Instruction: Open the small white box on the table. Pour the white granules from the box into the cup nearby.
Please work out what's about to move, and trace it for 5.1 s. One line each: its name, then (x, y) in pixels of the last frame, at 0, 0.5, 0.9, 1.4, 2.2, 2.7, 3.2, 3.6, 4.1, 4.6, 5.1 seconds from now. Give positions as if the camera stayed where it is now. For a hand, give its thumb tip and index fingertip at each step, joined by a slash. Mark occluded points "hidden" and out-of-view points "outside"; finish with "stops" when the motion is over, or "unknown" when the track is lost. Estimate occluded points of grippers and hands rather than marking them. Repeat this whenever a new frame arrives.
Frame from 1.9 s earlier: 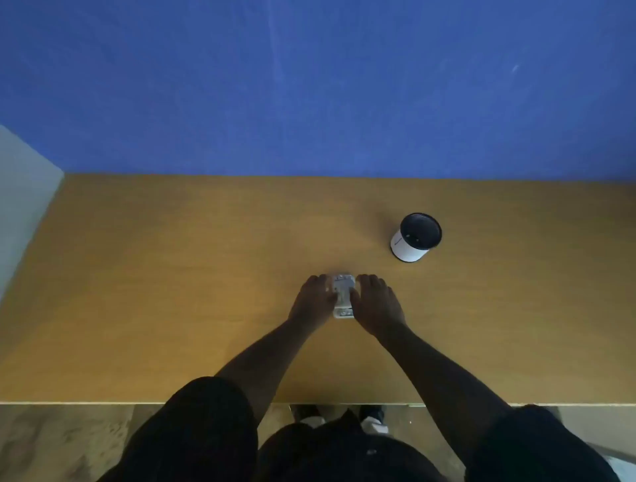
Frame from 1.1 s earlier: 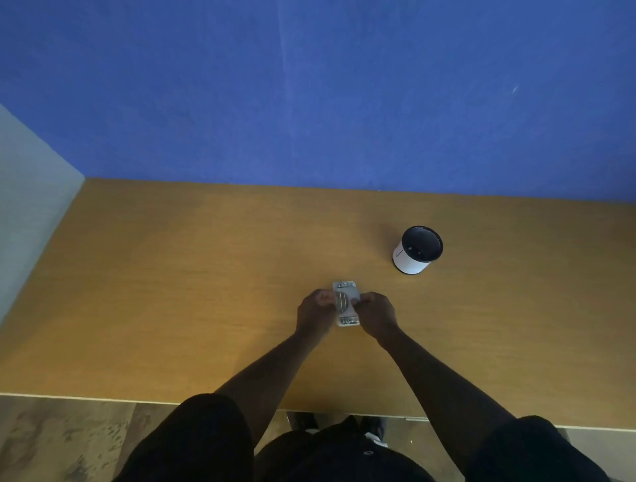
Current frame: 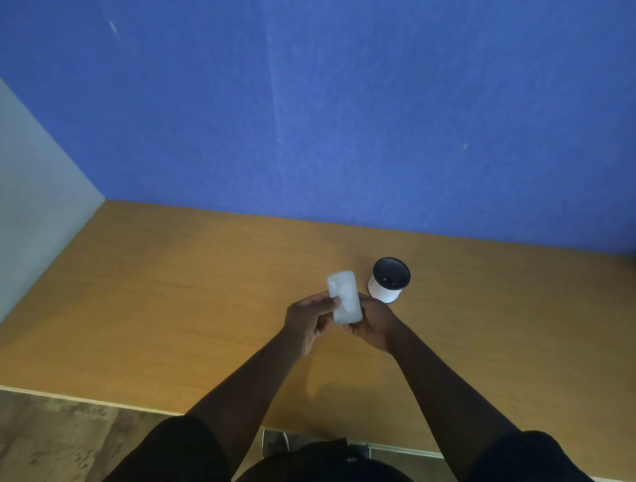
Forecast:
small grey-white hole punch (box top): (338, 301) (342, 301) (345, 301) (329, 303) (324, 301) (321, 295) (319, 292) (330, 286) (332, 290) (325, 314) (325, 317)
translucent white plastic tray (box base): (345, 297) (344, 300) (334, 297) hidden hidden hidden hidden (313, 295) (306, 293) (298, 286) (304, 288)
left hand: (341, 302)/(337, 297) (350, 302)/(340, 300) (335, 292)/(332, 295) (316, 293)/(331, 298) (317, 294)/(330, 293) (323, 310)/(329, 287) (316, 313)/(324, 289) (309, 316)/(318, 290) (299, 315)/(308, 288) (293, 302)/(302, 282) (295, 292)/(305, 282)
right hand: (348, 298)/(336, 296) (347, 300)/(334, 296) (340, 303)/(331, 301) (333, 295)/(330, 296) (334, 290)/(332, 292) (333, 282)/(329, 287) (333, 280)/(327, 286) (339, 281)/(326, 280) (340, 287)/(332, 286) (335, 310)/(333, 314) (335, 313)/(334, 317)

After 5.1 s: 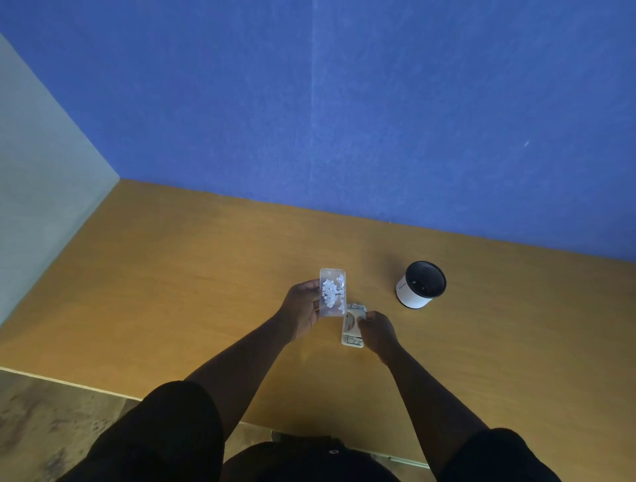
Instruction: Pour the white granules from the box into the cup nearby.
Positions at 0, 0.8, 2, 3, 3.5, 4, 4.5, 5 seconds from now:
small grey-white hole punch (box top): (354, 325) (364, 337) stops
translucent white plastic tray (box base): (332, 292) (409, 268) (436, 266) (439, 271) (435, 270) (430, 265) (438, 275) (436, 277)
left hand: (322, 295)/(335, 286) (405, 270)/(413, 268) (427, 262)/(421, 268) (431, 265)/(428, 261) (427, 267)/(426, 266) (420, 267)/(417, 273) (418, 282)/(418, 284) (417, 287)/(424, 286)
right hand: (362, 318)/(360, 321) (429, 275)/(418, 269) (459, 270)/(451, 268) (462, 279)/(451, 277) (456, 283)/(453, 264) (460, 279)/(447, 278) (469, 292)/(469, 266) (460, 300)/(444, 273)

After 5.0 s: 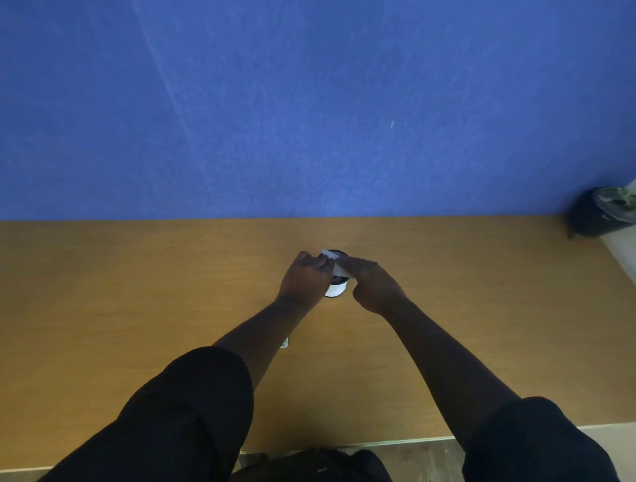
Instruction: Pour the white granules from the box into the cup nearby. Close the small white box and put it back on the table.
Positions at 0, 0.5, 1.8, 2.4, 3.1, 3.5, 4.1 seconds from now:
small grey-white hole punch (box top): (285, 343) (285, 343) (285, 343) (271, 327) (255, 313) (260, 316) (263, 317)
translucent white plastic tray (box base): (335, 263) (337, 266) (246, 292) (232, 312) (251, 319) hidden hidden
left hand: (319, 277)/(326, 274) (321, 273)/(327, 268) (240, 290)/(243, 288) (223, 310)/(228, 308) (244, 317)/(251, 315) (249, 316)/(257, 313) (250, 317)/(259, 313)
right hand: (357, 281)/(339, 258) (356, 269)/(349, 247) (290, 310)/(293, 308) (280, 323)/(284, 316) (271, 305)/(267, 302) (275, 306)/(272, 303) (277, 306)/(273, 303)

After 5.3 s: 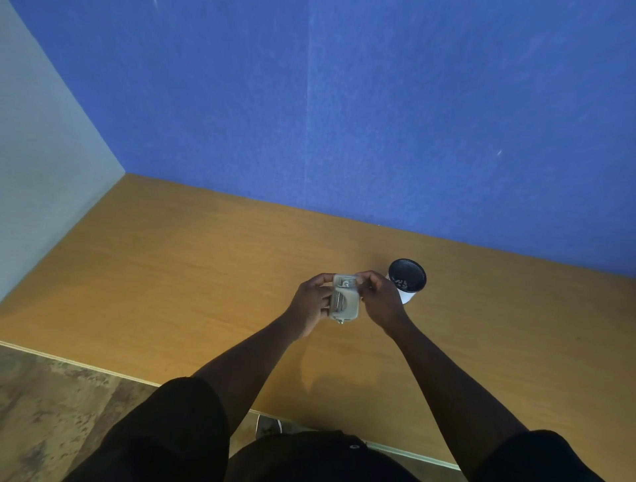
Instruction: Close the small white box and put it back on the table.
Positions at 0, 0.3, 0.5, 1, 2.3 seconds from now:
left hand: (337, 291)/(346, 285) (333, 277)/(340, 280) (330, 274)/(336, 278) (330, 286)/(337, 282) (323, 302)/(329, 305)
right hand: (360, 279)/(352, 283) (356, 278)/(349, 280) (356, 281)/(349, 284) (357, 302)/(353, 303) (339, 292)/(338, 306)

